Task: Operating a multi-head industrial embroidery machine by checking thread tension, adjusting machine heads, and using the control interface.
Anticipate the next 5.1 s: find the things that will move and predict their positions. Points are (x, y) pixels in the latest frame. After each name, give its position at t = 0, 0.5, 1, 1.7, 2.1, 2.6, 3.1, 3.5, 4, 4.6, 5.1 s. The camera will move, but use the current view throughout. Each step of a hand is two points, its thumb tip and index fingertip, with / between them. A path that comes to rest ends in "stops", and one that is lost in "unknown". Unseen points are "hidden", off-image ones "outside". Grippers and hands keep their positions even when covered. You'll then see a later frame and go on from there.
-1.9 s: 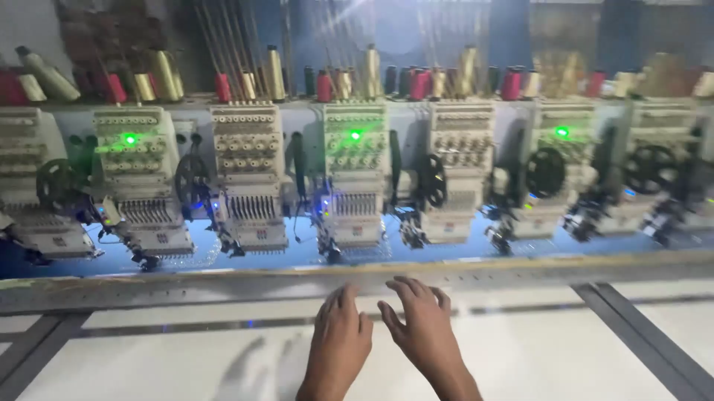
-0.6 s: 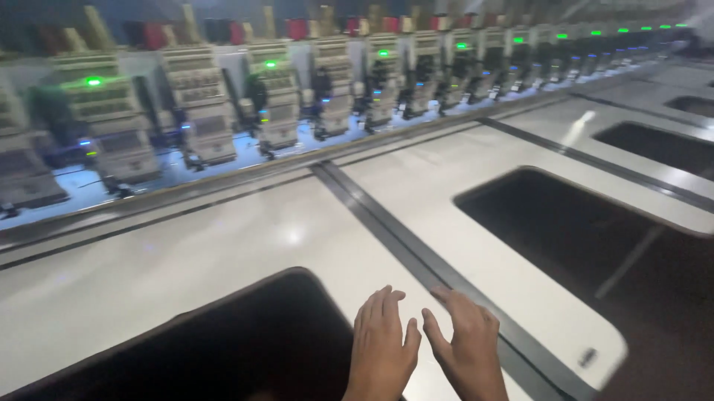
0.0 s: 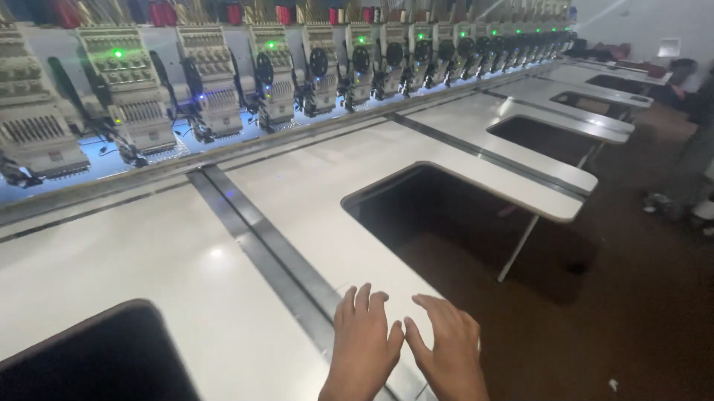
left hand: (396, 323)/(384, 297) (478, 238)/(457, 213) (479, 195)/(460, 181) (391, 138)/(378, 130) (353, 123)/(341, 119) (301, 114)/(296, 113) (270, 115)/(267, 111) (271, 114)/(268, 110) (277, 116)/(274, 116) (311, 125)/(313, 126) (313, 127)/(313, 127)
right hand: (408, 324)/(412, 301) (491, 242)/(488, 226) (490, 193)/(481, 184) (401, 135)/(396, 129) (360, 120)/(355, 117) (308, 121)/(305, 118) (281, 126)/(279, 126) (281, 124)/(277, 125) (304, 126)/(302, 128) (329, 119)/(327, 121) (328, 120)/(328, 123)

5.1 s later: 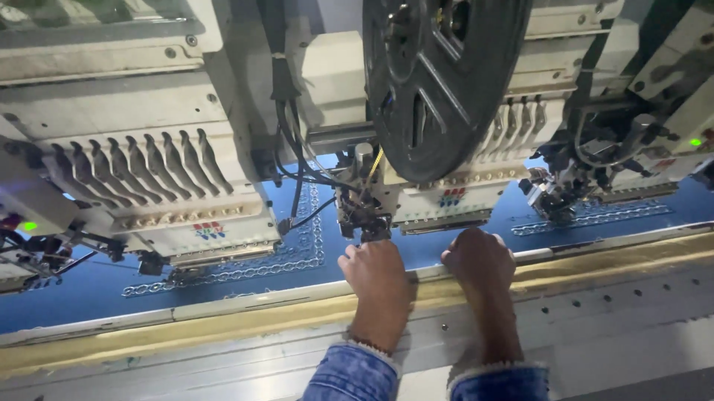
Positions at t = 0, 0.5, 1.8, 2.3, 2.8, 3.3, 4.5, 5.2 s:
left hand: (386, 267)/(389, 264) (383, 265)/(382, 268) (387, 261)/(400, 264) (388, 276)/(388, 261) (380, 282)/(386, 269) (369, 288)/(373, 279) (267, 332)/(277, 323) unknown
right hand: (457, 256)/(453, 262) (450, 245)/(460, 258) (435, 258)/(430, 254) (478, 252)/(478, 246) (455, 254)/(460, 257) (455, 268)/(441, 268) (325, 331)/(320, 316) unknown

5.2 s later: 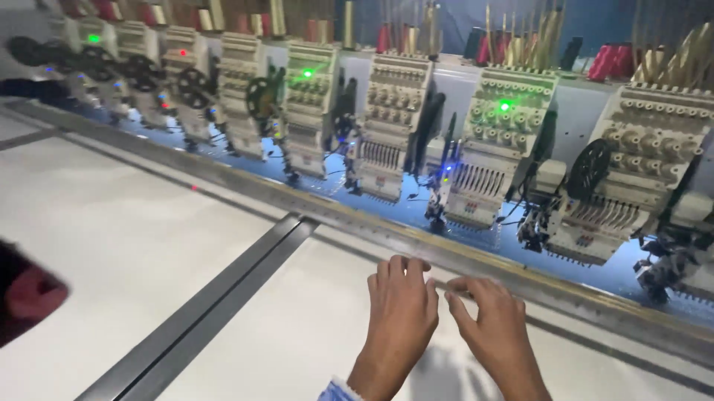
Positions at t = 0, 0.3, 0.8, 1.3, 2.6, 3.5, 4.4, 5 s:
left hand: (431, 282)/(427, 270) (327, 352)/(320, 320) outside outside outside (91, 152)/(92, 145) (174, 134)/(176, 139) (175, 134)/(178, 139)
right hand: (452, 298)/(449, 288) (375, 354)/(377, 336) outside outside outside (133, 181)/(137, 185) (196, 142)/(202, 147) (199, 144)/(206, 149)

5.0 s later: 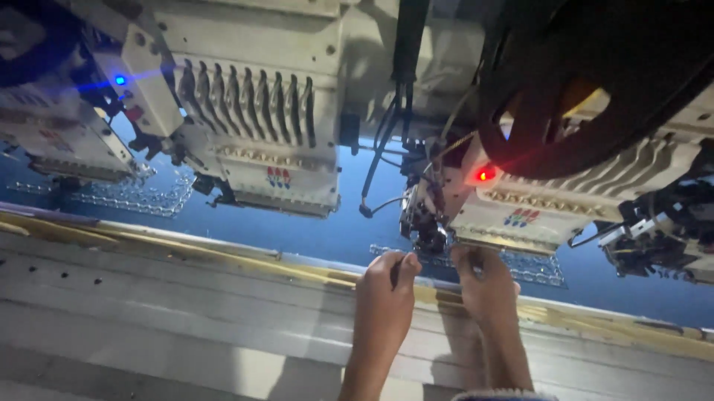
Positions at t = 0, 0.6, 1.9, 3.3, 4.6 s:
thin embroidery thread: (457, 254) (449, 302) (453, 284) (440, 283) (439, 282)
left hand: (411, 258)/(419, 272) (455, 284)/(458, 300) (432, 304)/(457, 305) (438, 274)/(439, 279) (430, 274)/(434, 286)
right hand: (456, 250)/(459, 253) (435, 388)/(423, 386) (470, 262)/(455, 252) (452, 286)/(440, 291) (446, 284)/(441, 297)

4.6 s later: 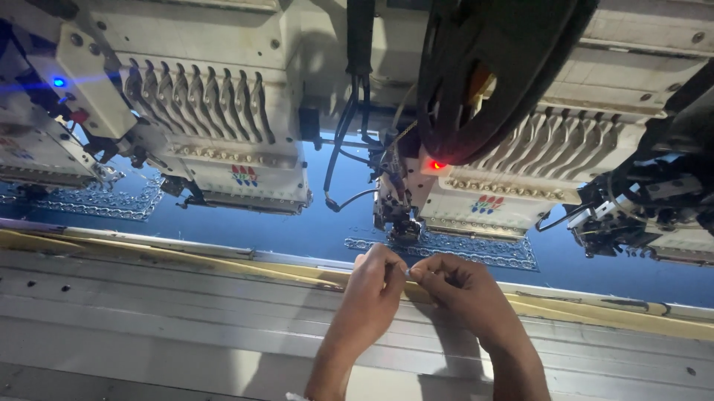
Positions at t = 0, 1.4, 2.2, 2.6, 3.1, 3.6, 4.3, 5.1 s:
thin embroidery thread: (408, 271) (424, 242) (426, 238) (427, 239) (428, 236) (440, 237) (430, 245) (425, 238)
left hand: (399, 264)/(404, 275) (389, 249)/(384, 264) (390, 259)/(394, 251) (412, 242)/(419, 236) (416, 237)/(423, 241) (398, 240)/(399, 235) (381, 252)/(376, 254) (405, 272)/(403, 269)
right hand: (415, 272)/(411, 285) (430, 241)/(431, 253) (432, 239)/(433, 250) (430, 239)/(434, 242) (433, 237)/(437, 240) (457, 248)/(438, 234) (447, 255)/(427, 251) (443, 253)/(422, 238)

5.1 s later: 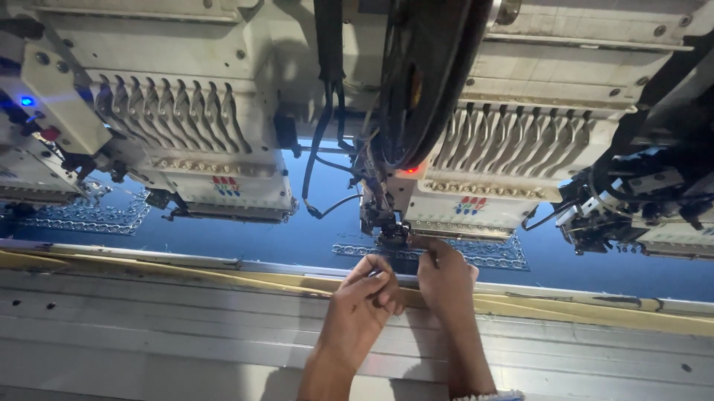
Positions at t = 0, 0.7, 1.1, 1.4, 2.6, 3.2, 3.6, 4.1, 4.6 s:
thin embroidery thread: (411, 242) (426, 223) (418, 234) hidden hidden hidden hidden hidden hidden
left hand: (387, 277)/(385, 274) (405, 300)/(406, 298) (409, 298)/(407, 300) (410, 324)/(400, 318) unknown
right hand: (429, 256)/(408, 242) (442, 231)/(428, 221) (422, 238)/(418, 239) (438, 310)/(422, 297) unknown

